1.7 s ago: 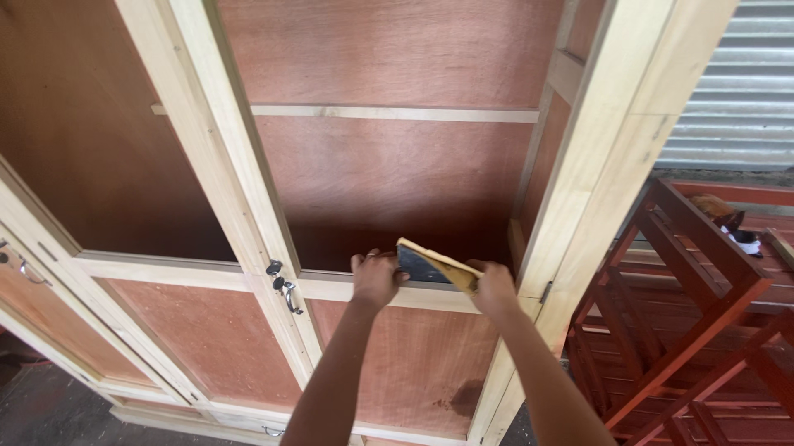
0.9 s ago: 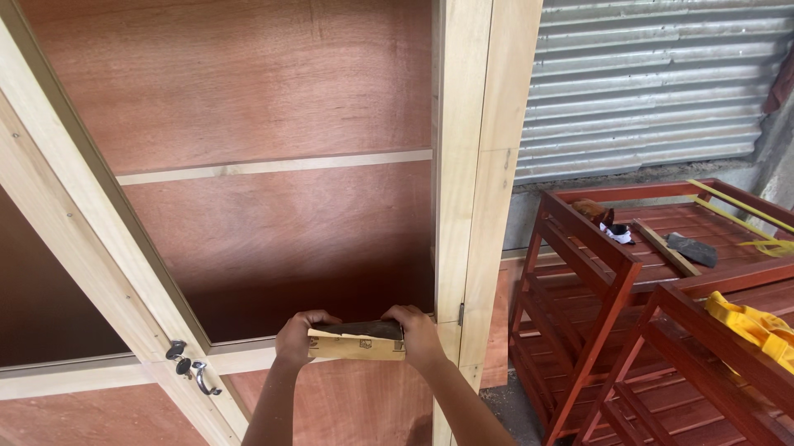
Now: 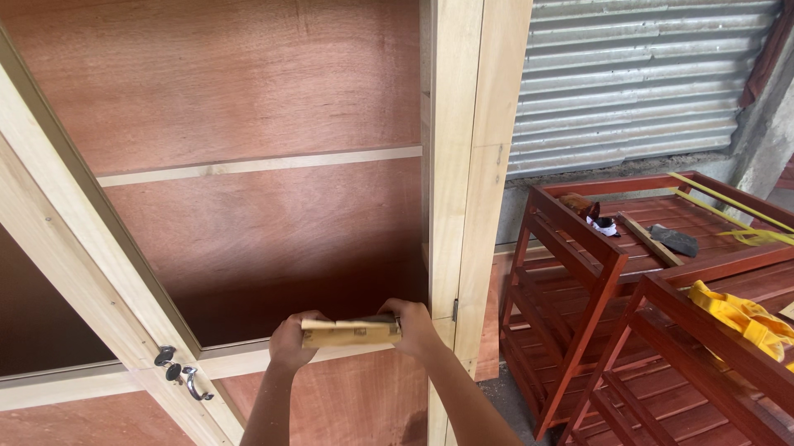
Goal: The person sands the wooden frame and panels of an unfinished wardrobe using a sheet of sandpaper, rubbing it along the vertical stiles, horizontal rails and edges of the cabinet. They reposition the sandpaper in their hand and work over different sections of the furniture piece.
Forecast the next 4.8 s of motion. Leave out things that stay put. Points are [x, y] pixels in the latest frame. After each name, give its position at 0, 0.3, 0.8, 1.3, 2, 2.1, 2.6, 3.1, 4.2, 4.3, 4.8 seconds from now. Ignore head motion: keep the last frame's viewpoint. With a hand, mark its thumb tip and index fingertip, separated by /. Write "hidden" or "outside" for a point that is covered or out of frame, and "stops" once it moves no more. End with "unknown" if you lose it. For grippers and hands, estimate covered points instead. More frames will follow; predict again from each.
folded black sandpaper with tan backing: [351, 331] [347, 306] [350, 311] [440, 319] [664, 378] [696, 383] [766, 422] [752, 420] [762, 429] [758, 426] [699, 436]
left hand: [328, 328]/[337, 323] [350, 324]/[334, 326] [351, 323]/[338, 319] [430, 316]/[429, 303] [623, 359]/[593, 341] [637, 367]/[591, 334] [774, 394]/[743, 359] [710, 366]/[712, 402] [789, 445]/[761, 425] [787, 445]/[760, 422] outside/[700, 427]
right hand: [375, 325]/[373, 311] [367, 304]/[373, 297] [380, 307]/[371, 290] [464, 338]/[462, 321] [708, 399]/[709, 390] [737, 401]/[738, 391] [784, 404]/[774, 405] outside/[793, 397] outside outside/[793, 411] [764, 399]/[749, 390]

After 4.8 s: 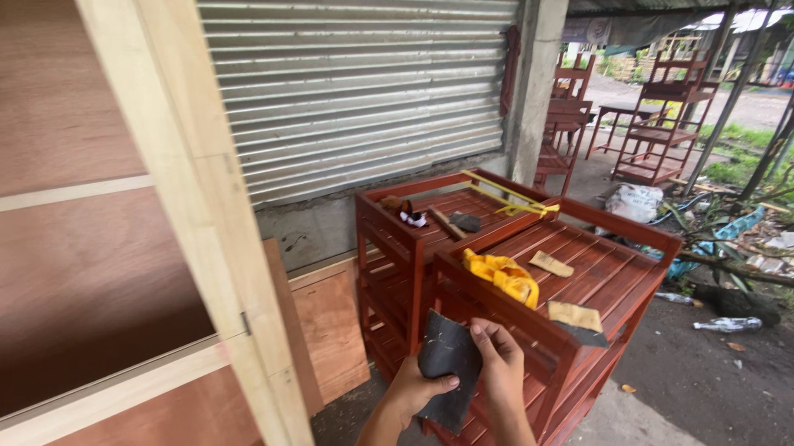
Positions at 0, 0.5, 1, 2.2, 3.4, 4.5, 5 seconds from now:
folded black sandpaper with tan backing: [449, 369] [302, 395] [187, 410] [164, 305] [162, 312] [179, 346] [259, 325]
left hand: [457, 383]/[453, 363] [311, 419]/[311, 389] [162, 440]/[147, 374] [107, 365]/[120, 361] [91, 343]/[91, 335] [125, 353]/[135, 310] [235, 299]/[245, 296]
right hand: [478, 329]/[474, 325] [319, 361]/[318, 353] [214, 410]/[222, 406] [163, 307]/[169, 303] [163, 311]/[170, 304] [198, 344]/[202, 337] [282, 319]/[282, 316]

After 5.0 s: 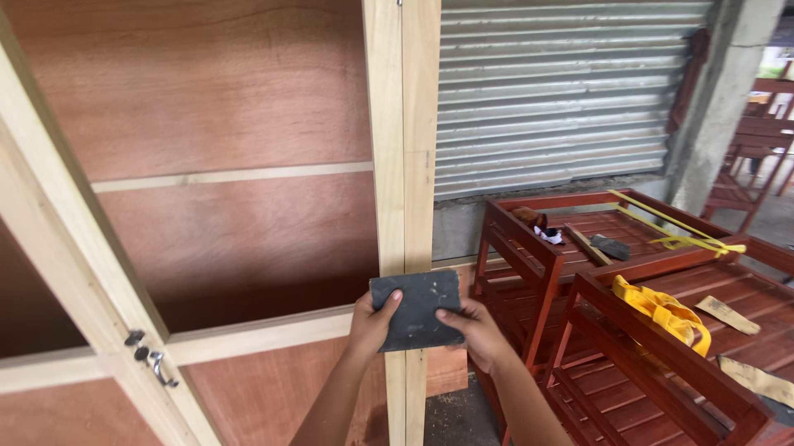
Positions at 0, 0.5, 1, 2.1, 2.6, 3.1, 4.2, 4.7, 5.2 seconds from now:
folded black sandpaper with tan backing: [417, 310] [448, 309] [469, 328] [294, 297] [280, 314] [294, 310] [313, 315] [344, 313] [326, 314]
left hand: [405, 282]/[409, 281] [427, 280]/[429, 263] [452, 301]/[457, 292] [276, 300]/[276, 282] [255, 325]/[257, 309] [279, 325]/[266, 305] [294, 332]/[281, 339] [321, 329]/[321, 317] [304, 335]/[290, 340]
right hand: [435, 309]/[433, 307] [471, 311]/[464, 300] [488, 294]/[488, 290] [304, 295]/[307, 285] [298, 324]/[301, 311] [300, 322]/[304, 311] [313, 318]/[319, 312] [343, 313]/[348, 309] [327, 320]/[330, 312]

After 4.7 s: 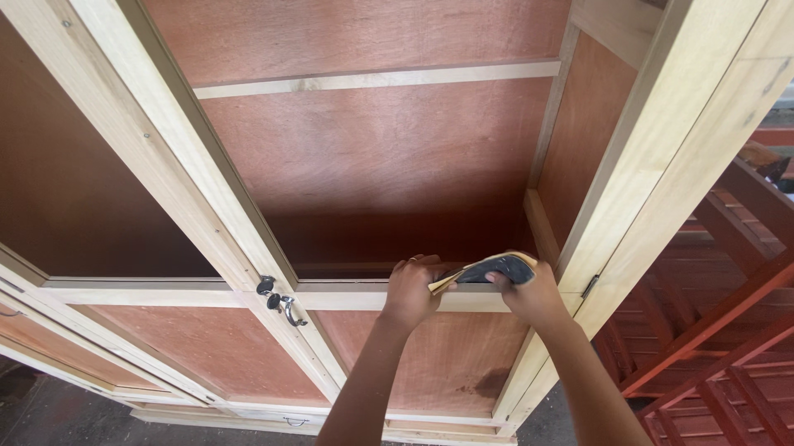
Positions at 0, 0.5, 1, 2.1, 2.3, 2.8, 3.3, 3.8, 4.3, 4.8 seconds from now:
folded black sandpaper with tan backing: [486, 270] [459, 264] [447, 267] [355, 257] [352, 255] [335, 259] [334, 253] [330, 260] [328, 270] [337, 270]
left hand: [456, 285]/[456, 269] [430, 283]/[414, 284] [417, 274]/[417, 268] [336, 265]/[333, 254] [334, 262]/[333, 252] [329, 257]/[327, 247] [310, 262]/[293, 226] [314, 268]/[311, 250] [302, 225]/[195, 199] [282, 225]/[183, 196]
right hand: [486, 271]/[491, 266] [463, 275]/[467, 265] [460, 271]/[464, 260] [374, 270]/[379, 259] [360, 243]/[354, 214] [317, 277]/[317, 258] [317, 264]/[316, 244] [330, 273]/[321, 251] [335, 275]/[331, 262] [346, 271]/[355, 272]

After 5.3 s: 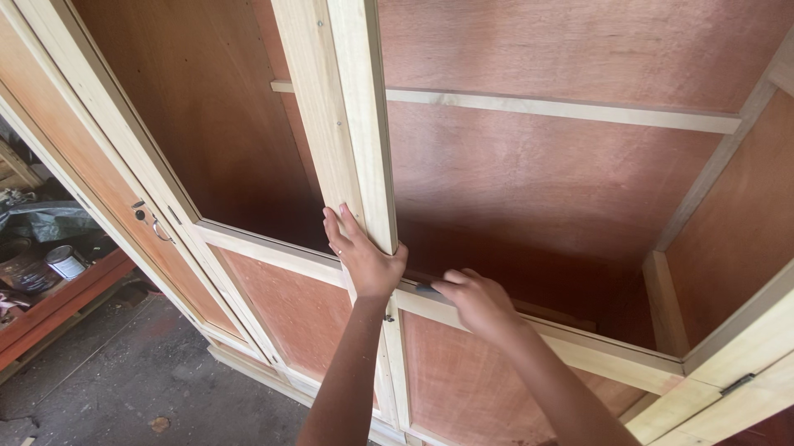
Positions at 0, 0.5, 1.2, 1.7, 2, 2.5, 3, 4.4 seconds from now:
folded black sandpaper with tan backing: [432, 291] [446, 297] [412, 280] [412, 281] [485, 305] [520, 318] [448, 300] [523, 327]
left hand: [401, 236]/[335, 196] [398, 237]/[336, 198] [400, 235]/[335, 194] [400, 236]/[337, 193] [399, 238]/[338, 197] [401, 242]/[339, 203] [401, 242]/[334, 200] [475, 303]/[485, 299]
right hand: [461, 295]/[432, 281] [472, 304]/[439, 288] [436, 290]/[407, 277] [431, 288]/[400, 273] [499, 308]/[465, 292] [535, 326]/[501, 309] [465, 306]/[435, 291] [535, 337]/[506, 315]

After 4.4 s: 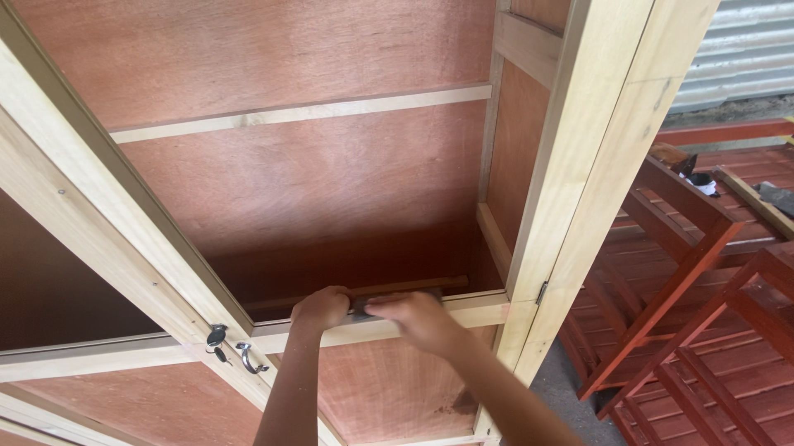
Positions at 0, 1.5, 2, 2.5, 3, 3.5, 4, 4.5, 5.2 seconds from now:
folded black sandpaper with tan backing: [378, 305] [449, 293] [440, 299] [404, 305] [416, 303] [389, 305] [396, 304] [400, 301] [443, 296]
left hand: [340, 300]/[351, 292] [457, 297]/[450, 295] [450, 307]/[450, 299] [450, 313]/[451, 303] [461, 312]/[467, 302] [440, 306]/[444, 300] [448, 305]/[451, 304] [450, 305]/[453, 299] [489, 306]/[493, 301]
right hand: [391, 309]/[360, 301] [501, 281]/[607, 257] [499, 275]/[591, 252] [497, 280]/[587, 255] [500, 279]/[592, 256] [501, 277]/[593, 255] [501, 279]/[594, 256] [504, 279]/[599, 256] [509, 276]/[605, 252]

